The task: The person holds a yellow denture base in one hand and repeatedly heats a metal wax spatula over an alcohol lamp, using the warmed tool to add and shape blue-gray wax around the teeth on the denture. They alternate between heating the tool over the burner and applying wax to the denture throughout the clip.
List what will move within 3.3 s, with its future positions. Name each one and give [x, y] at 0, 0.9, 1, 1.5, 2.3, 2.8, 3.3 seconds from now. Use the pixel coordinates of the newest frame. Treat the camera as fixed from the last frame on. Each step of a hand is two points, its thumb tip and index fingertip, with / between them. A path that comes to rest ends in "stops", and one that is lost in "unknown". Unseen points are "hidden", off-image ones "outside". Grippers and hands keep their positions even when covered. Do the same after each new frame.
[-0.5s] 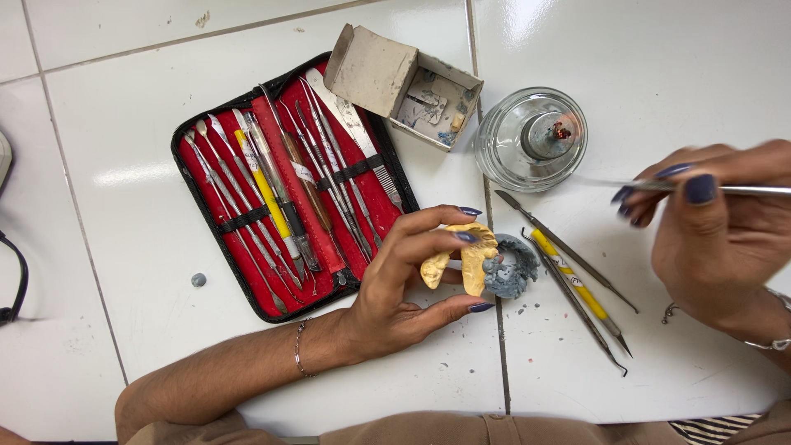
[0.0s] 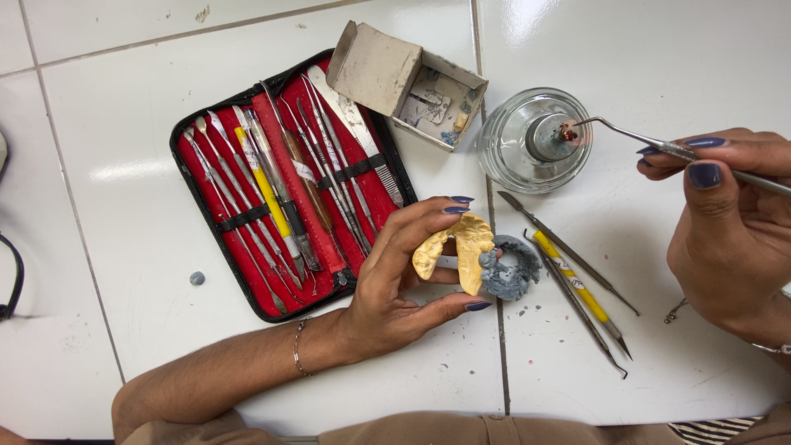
yellow denture model: [465, 244] [476, 254] stops
metal wax spatula with curved tip: [698, 158] [672, 282] [660, 293] [655, 303] stops
left hand: [477, 302]/[458, 219] [485, 308]/[467, 232] stops
right hand: [699, 168]/[699, 160] [615, 294]/[603, 269] [609, 302]/[599, 276] [592, 302]/[597, 276] [594, 305]/[597, 280] stops

